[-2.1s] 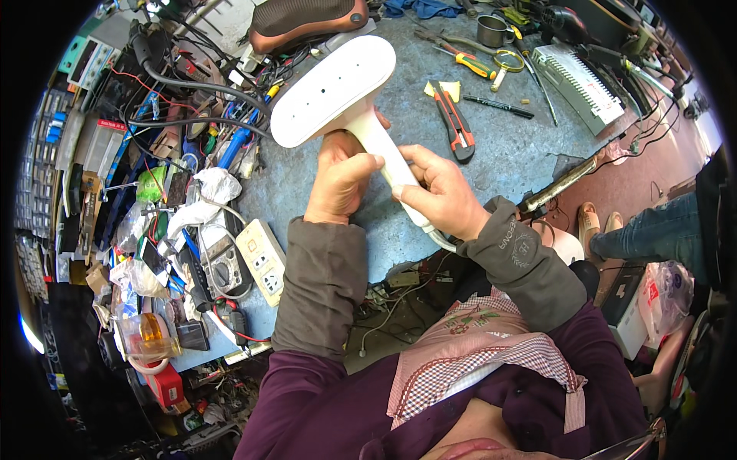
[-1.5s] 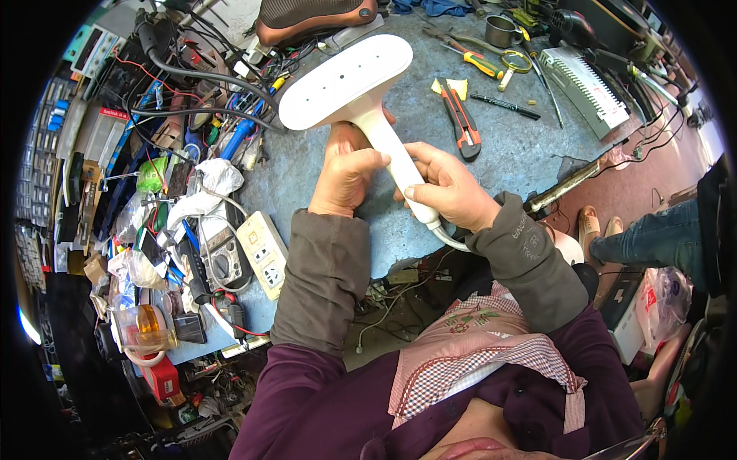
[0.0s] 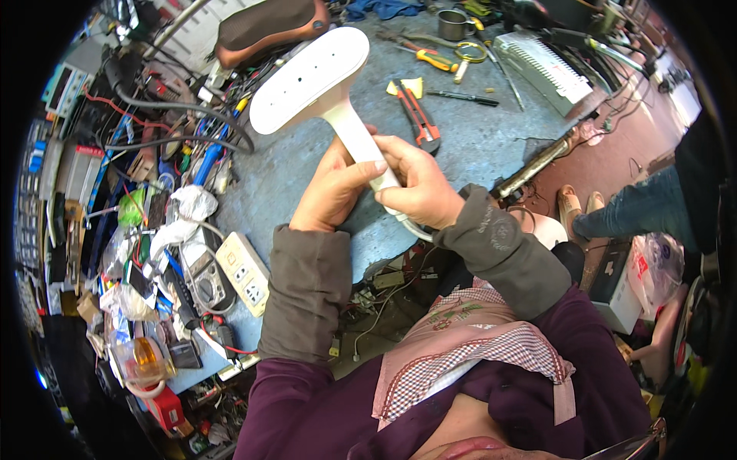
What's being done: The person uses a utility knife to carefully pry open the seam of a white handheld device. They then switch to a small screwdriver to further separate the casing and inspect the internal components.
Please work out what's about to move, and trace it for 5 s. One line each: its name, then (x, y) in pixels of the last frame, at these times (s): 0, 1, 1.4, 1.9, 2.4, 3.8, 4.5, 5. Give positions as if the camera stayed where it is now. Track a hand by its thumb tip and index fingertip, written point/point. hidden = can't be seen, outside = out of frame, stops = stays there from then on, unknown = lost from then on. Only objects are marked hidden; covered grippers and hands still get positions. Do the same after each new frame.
white handheld garment steamer head: (340, 114) (333, 133) (337, 134) (343, 132) (346, 130) (347, 136) (322, 141) (346, 146)
orange and black utility knife: (417, 117) (414, 125) (461, 94) (475, 107) (449, 127) (433, 133) (530, 268) (548, 270)
left hand: (379, 163)/(374, 132) (369, 164)/(356, 136) (373, 166)/(359, 137) (378, 169)/(366, 143) (389, 165)/(381, 137) (378, 158)/(371, 138) (316, 139)/(313, 156) (545, 289)/(537, 258)
right hand: (380, 189)/(361, 146) (430, 136)/(400, 122) (434, 101)/(455, 89) (430, 95)/(419, 96) (398, 129)/(395, 109) (384, 128)/(381, 113) (533, 232)/(529, 218) (551, 261)/(552, 240)

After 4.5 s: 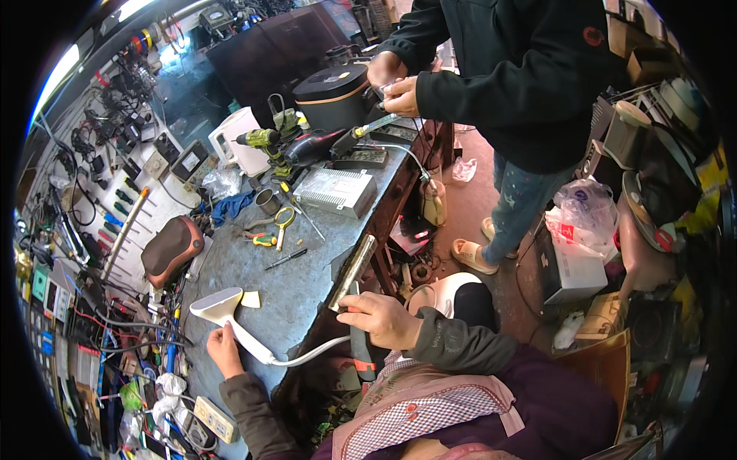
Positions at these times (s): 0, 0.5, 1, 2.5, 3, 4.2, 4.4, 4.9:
orange and black utility knife: (360, 348) (384, 340) (387, 321) (375, 318) (374, 318) (377, 316) (375, 315) (356, 315)
left hand: (226, 323)/(230, 335) (408, 351)/(394, 333) (373, 327)/(397, 317) (369, 321)/(377, 303) (378, 326)/(380, 312) (384, 325)/(377, 305) (383, 325)/(378, 306) (355, 324)/(352, 307)
right hand: (359, 322)/(344, 318) (388, 332)/(368, 321) (393, 331)/(383, 324) (386, 334)/(375, 310) (390, 337)/(378, 315) (392, 337)/(383, 314) (390, 336)/(384, 315) (380, 340)/(371, 319)

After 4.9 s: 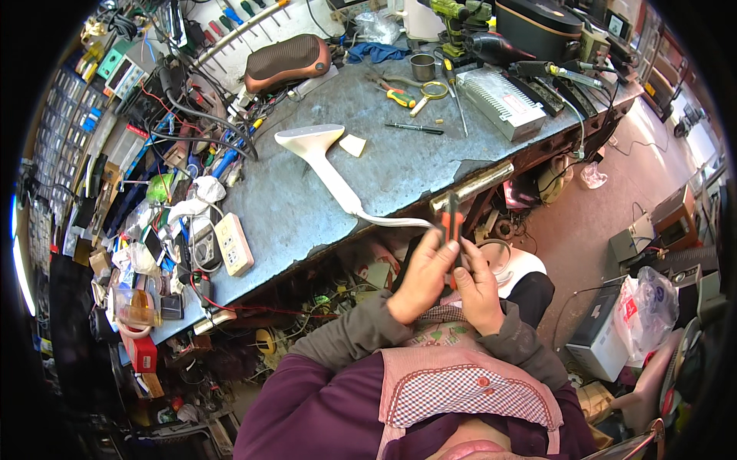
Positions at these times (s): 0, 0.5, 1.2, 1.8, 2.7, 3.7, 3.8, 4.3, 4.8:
orange and black utility knife: (451, 228) (357, 114) (352, 107) (359, 105) (441, 281) (406, 311) (404, 312) (398, 316) (394, 320)
worn pliers with reddish handle: (388, 84) (388, 84) (393, 59) (398, 37) (497, 292) (465, 310) (464, 310) (461, 313) (462, 328)
left hand: (448, 236)/(452, 217) (359, 110)/(360, 92) (351, 104)/(361, 85) (370, 114)/(361, 94) (439, 294)/(446, 284) (411, 313)/(418, 315) (409, 313)/(415, 315) (406, 318)/(408, 320) (402, 323)/(410, 323)
right hand: (455, 267)/(460, 241) (443, 188)/(442, 181) (397, 90)/(405, 93) (404, 46)/(413, 53) (502, 314)/(504, 304) (483, 329)/(478, 320) (482, 328)/(478, 320) (482, 329)/(480, 322) (477, 337)/(478, 332)

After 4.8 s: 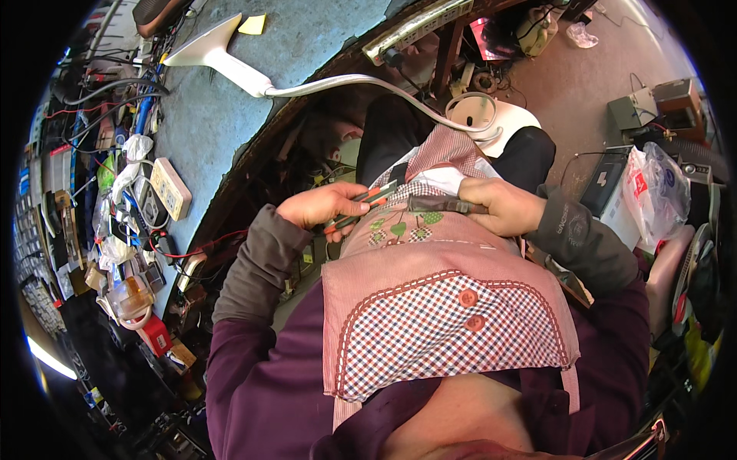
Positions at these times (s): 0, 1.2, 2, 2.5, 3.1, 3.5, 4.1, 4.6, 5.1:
white handheld garment steamer head: (219, 59) (219, 59) (219, 59) (219, 59) (219, 59) (219, 59) (234, 58) (240, 55) (235, 44)
orange and black utility knife: (359, 207) (337, 188) (317, 199) (305, 196) (308, 211) (274, 138) outside (288, 1) (265, 20)
worn pliers with reddish handle: (444, 205) (550, 107) (554, 41) (542, 18) (515, 5) outside outside stops
left hand: (369, 210)/(382, 206) (342, 181)/(348, 186) (317, 190)/(325, 194) (310, 190)/(313, 191) (311, 196)/(316, 194) (251, 120)/(276, 119) (214, 46)/(204, 64) (224, 43)/(217, 40) (213, 40)/(212, 30)
right hand: (466, 214)/(467, 207) (534, 127)/(536, 114) (554, 71)/(547, 59) (525, 45)/(523, 21) (526, 35)/(528, 28) outside outside (263, 12)/outside (230, 40)/(234, 25)

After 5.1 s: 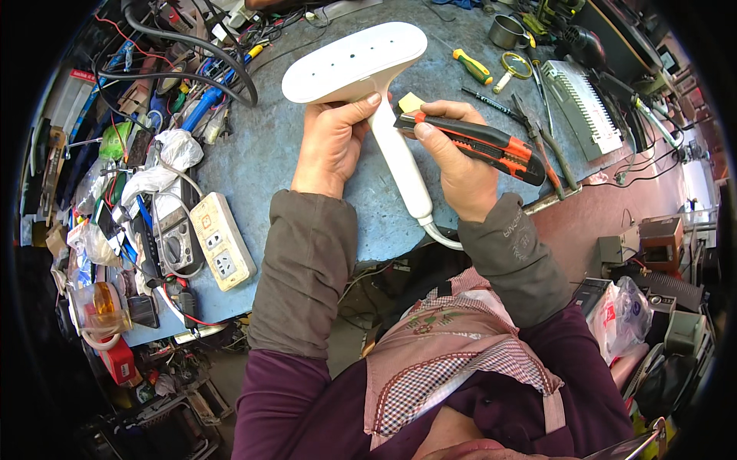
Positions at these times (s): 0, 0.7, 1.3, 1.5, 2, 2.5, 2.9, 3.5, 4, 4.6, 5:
white handheld garment steamer head: (379, 109) (379, 110) (379, 111) (380, 112) (382, 111) (386, 115) (391, 122) (391, 124) (395, 133) stops
orange and black utility knife: (474, 143) (471, 149) (471, 124) (469, 120) (473, 156) (475, 157) (481, 157) (473, 188) (472, 122) (461, 121) (457, 120)
left hand: (374, 94)/(367, 73) (375, 96)/(368, 74) (378, 97)/(368, 74) (379, 98)/(371, 75) (377, 97)/(372, 73) (384, 101)/(377, 75) (396, 107)/(386, 77) (394, 109)/(385, 78) (403, 116)/(394, 84) stops
right hand: (422, 129)/(426, 107) (414, 137)/(415, 121) (422, 122)/(418, 105) (424, 122)/(419, 105) (414, 145)/(414, 126) (418, 149)/(420, 129) (425, 150)/(426, 131) (418, 164)/(416, 150) (429, 135)/(421, 117) (430, 131)/(416, 120) (427, 129)/(414, 125)

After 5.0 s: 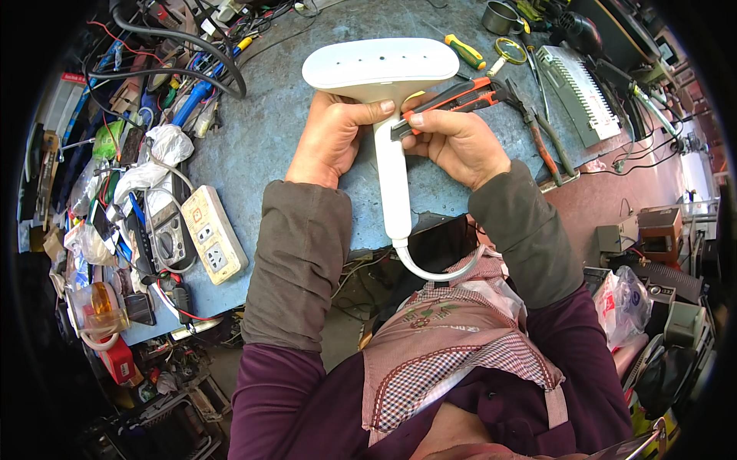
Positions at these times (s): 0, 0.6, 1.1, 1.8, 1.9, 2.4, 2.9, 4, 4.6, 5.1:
white handheld garment steamer head: (385, 120) (386, 116) (381, 114) (391, 115) (390, 114) (388, 111) (386, 110) (386, 111) (385, 111) (380, 105)
orange and black utility knife: (449, 105) (448, 106) (466, 127) (483, 139) (485, 132) (481, 121) (483, 122) (482, 127) (484, 130) (486, 107)
left hand: (393, 103)/(385, 73) (392, 99)/(383, 71) (387, 120)/(389, 80) (394, 136)/(401, 85) (394, 136)/(401, 85) (391, 133)/(397, 77) (387, 133)/(394, 78) (386, 133)/(393, 77) (386, 133)/(393, 77) (384, 130)/(387, 72)
right hand: (419, 114)/(405, 110) (419, 118)/(405, 106) (411, 137)/(405, 117) (419, 145)/(417, 125) (426, 137)/(422, 118) (430, 127)/(425, 110) (433, 132)/(427, 112) (424, 144)/(423, 128) (423, 149)/(422, 133) (455, 105)/(449, 89)

